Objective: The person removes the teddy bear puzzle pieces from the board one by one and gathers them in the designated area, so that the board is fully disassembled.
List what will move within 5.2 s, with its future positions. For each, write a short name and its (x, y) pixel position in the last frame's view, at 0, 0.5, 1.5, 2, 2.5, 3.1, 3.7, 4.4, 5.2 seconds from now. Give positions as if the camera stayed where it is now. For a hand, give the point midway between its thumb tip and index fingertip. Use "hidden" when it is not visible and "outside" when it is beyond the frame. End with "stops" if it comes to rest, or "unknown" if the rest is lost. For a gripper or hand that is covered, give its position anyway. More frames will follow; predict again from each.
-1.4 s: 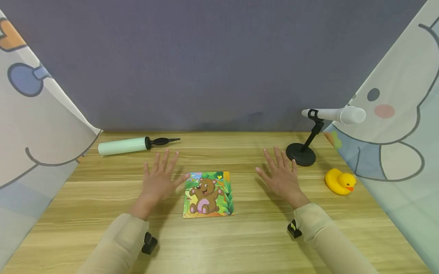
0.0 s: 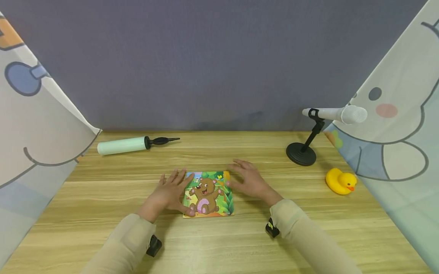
puzzle piece with yellow bird: (220, 179) (220, 179) (214, 177) (214, 177) (214, 176) (215, 175) (234, 172) (252, 174) (253, 174)
right hand: (226, 176) (222, 182) (216, 180) (215, 179) (215, 179) (215, 178) (237, 173) (255, 175) (256, 176)

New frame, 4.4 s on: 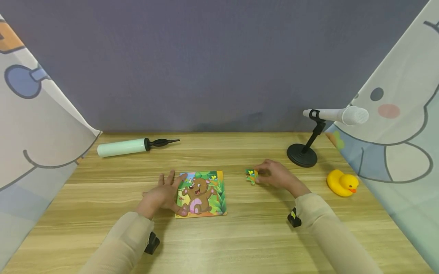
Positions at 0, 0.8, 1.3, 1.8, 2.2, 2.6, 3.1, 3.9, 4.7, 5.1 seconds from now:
puzzle piece with bear paw: (214, 192) (214, 192) (214, 192) (214, 192) (214, 192) (214, 192) (213, 190) (213, 187) (221, 185) (222, 185)
right hand: (255, 177) (256, 177) (239, 178) (222, 186) (214, 193) (215, 196) (217, 196) (218, 196) (223, 189) (224, 192)

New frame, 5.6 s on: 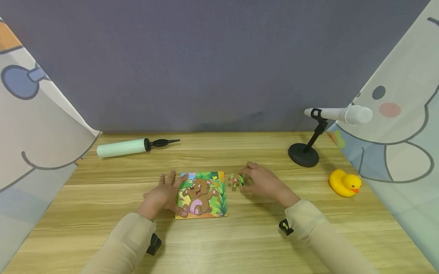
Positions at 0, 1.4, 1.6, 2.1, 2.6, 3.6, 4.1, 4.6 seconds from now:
puzzle piece with bear paw: (236, 181) (272, 176) stops
right hand: (239, 185) (278, 179) (276, 178) (253, 179) (232, 191) (216, 212) stops

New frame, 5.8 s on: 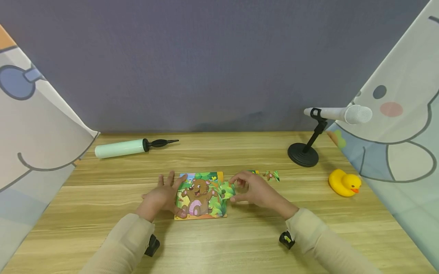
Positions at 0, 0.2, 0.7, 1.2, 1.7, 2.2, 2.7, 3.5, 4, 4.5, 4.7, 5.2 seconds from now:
puzzle piece with green leaves: (227, 191) (235, 186) (261, 176) (283, 175) (290, 177) stops
right hand: (230, 196) (238, 190) (266, 180) (290, 178) (294, 181) (295, 180) (290, 178) (249, 180) (223, 186) (208, 187) (205, 189) (202, 192)

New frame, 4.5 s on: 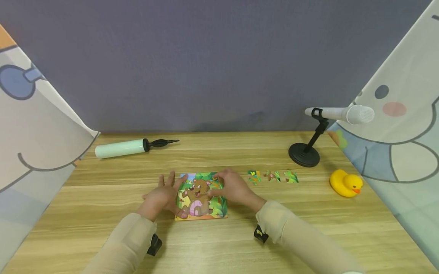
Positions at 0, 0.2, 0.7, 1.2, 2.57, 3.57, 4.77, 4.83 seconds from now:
right hand: (209, 188) (205, 189) (203, 192) (204, 192) (202, 190) (204, 192) (201, 195) (201, 195)

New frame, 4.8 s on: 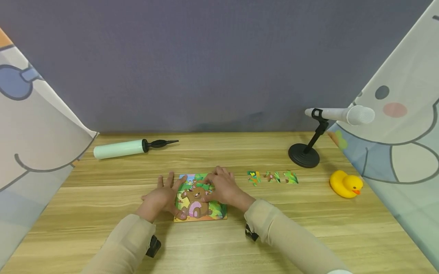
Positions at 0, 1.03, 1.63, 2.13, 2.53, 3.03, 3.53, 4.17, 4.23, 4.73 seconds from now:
puzzle piece with bear forehead: (202, 187) (211, 186) (217, 187) (240, 187) (255, 192) (259, 196) stops
right hand: (201, 196) (209, 195) (217, 190) (243, 190) (260, 196) (263, 200) (262, 199) (231, 195) (227, 195) (205, 196)

